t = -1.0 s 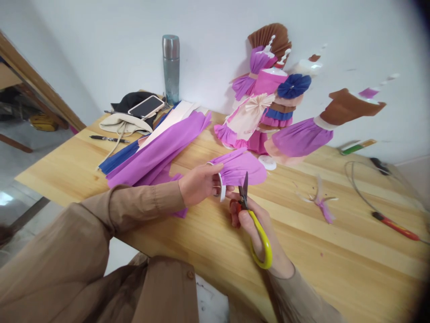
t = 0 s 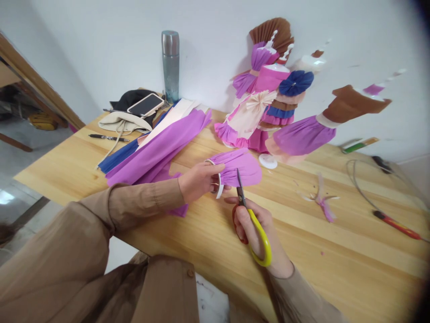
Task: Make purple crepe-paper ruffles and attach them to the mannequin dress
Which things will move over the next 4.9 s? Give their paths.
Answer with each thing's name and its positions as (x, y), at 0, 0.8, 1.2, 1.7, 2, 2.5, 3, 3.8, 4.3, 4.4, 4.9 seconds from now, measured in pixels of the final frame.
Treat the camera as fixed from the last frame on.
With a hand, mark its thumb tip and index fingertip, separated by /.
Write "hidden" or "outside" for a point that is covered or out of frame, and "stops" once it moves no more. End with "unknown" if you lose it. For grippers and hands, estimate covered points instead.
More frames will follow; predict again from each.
scissors with yellow and red handles: (245, 211) (244, 213) (245, 213) (251, 215) (254, 218) (265, 226) (250, 214) stops
white tape roll: (216, 183) (213, 178) (215, 176) (213, 181) (213, 181) (213, 175) (216, 180) (216, 180) (216, 177) stops
left hand: (234, 164)/(230, 174) (232, 161)/(230, 172) (233, 161)/(226, 176) (229, 161)/(239, 168) (228, 161)/(238, 168) (227, 160)/(239, 167) (239, 173)/(238, 180) (241, 174)/(229, 192) (239, 174)/(220, 190) (239, 175)/(220, 191) (236, 162)/(224, 178)

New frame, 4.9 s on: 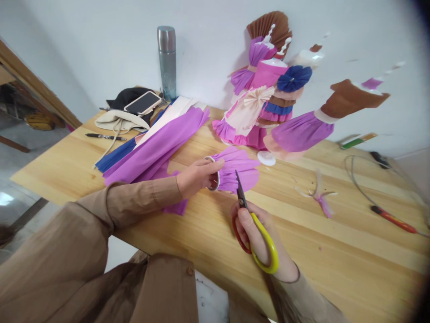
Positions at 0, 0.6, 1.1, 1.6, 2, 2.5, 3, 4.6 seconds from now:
left hand: (233, 159)/(221, 176) (230, 167)/(215, 182) (231, 167)/(216, 181) (238, 176)/(220, 188) stops
right hand: (236, 208)/(234, 222) (239, 210)/(229, 215) (239, 210)/(228, 212) (239, 210)/(226, 208) (243, 210)/(229, 212) (241, 213)/(229, 215) (242, 210)/(233, 218) (233, 211)/(234, 224)

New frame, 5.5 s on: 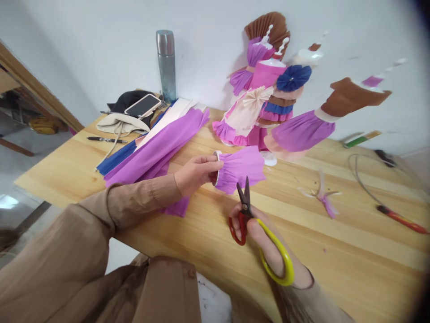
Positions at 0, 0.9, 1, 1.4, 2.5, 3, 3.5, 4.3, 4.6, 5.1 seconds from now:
scissors with yellow and red handles: (248, 215) (251, 216) (251, 217) (251, 217) (248, 218) (250, 218) (252, 219) (263, 224) (267, 227) (257, 218)
purple crepe-paper ruffle: (230, 171) (236, 183) (236, 184) (236, 184) (235, 183) (235, 183) (236, 184) (219, 189) (223, 177) (233, 182)
white tape roll: (216, 169) (222, 177) (222, 178) (222, 178) (221, 172) (222, 171) (222, 172) (214, 177) (217, 167) (222, 170)
small purple crepe-paper offcut: hidden hidden hidden hidden hidden hidden hidden (255, 195) (255, 175) (259, 182)
left hand: (230, 164)/(222, 174) (237, 179)/(221, 191) (237, 179)/(221, 191) (238, 180)/(220, 191) (240, 182)/(219, 190) (239, 185)/(222, 192) (239, 186)/(220, 192) (220, 176)/(235, 187) (228, 169)/(228, 176) (237, 178)/(219, 187)

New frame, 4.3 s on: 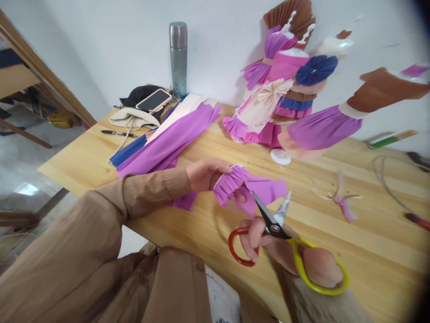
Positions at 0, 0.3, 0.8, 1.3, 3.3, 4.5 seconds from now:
scissors with yellow and red handles: (277, 220) (282, 223) (271, 214) (272, 213) (275, 216) (271, 220)
purple crepe-paper ruffle: (229, 184) (234, 172) (246, 177) (252, 187) (255, 189) (224, 187)
white tape roll: (225, 172) (229, 162) (234, 165) (240, 173) (237, 173) (225, 170)
small purple crepe-paper offcut: (265, 193) (270, 171) (279, 177) (288, 190) (282, 190) (281, 206)
left hand: (231, 171)/(246, 183) (240, 164)/(240, 171) (250, 173)/(229, 182) (257, 191)/(234, 194) (259, 198)/(234, 199) (237, 184)/(214, 180)

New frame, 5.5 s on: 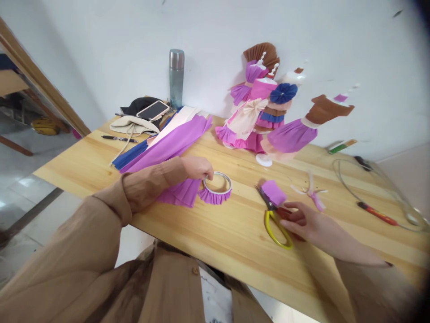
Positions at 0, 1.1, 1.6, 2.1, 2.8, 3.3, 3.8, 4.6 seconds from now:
purple crepe-paper ruffle: (215, 196) (231, 189) (230, 184) (234, 181) (233, 182) (225, 186) (231, 191) (242, 200)
white tape roll: (218, 183) (233, 178) (234, 175) (235, 175) (238, 173) (234, 178) (237, 182) (245, 190)
mannequin in pink dress with cream apron: (249, 113) (249, 113) (249, 113) (249, 113) (249, 113) (245, 113) (246, 116) (240, 132)
left hand: (202, 176)/(211, 182) (223, 182)/(220, 184) (228, 175)/(218, 177) (225, 169)/(222, 173) (224, 159)/(226, 156) (268, 69)/(258, 74) (274, 77)/(271, 76) (275, 88)/(273, 94)
right hand: (281, 217)/(282, 211) (241, 187)/(238, 190) (244, 186)/(235, 184) (246, 182)/(237, 183) (243, 184)/(231, 173) (238, 186)/(224, 180) (247, 192)/(230, 182) (259, 202)/(246, 199)

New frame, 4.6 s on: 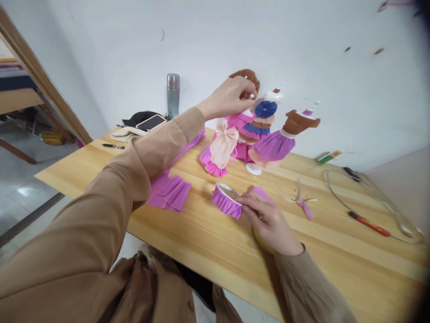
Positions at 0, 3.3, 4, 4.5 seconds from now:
purple crepe-paper ruffle: (226, 204) (234, 200) (234, 201) (227, 196)
white tape roll: (229, 194) (238, 187) (239, 189) (241, 211)
right hand: (242, 205)/(230, 202) (252, 200)/(238, 197) (249, 199)/(234, 196) (253, 199)/(240, 195)

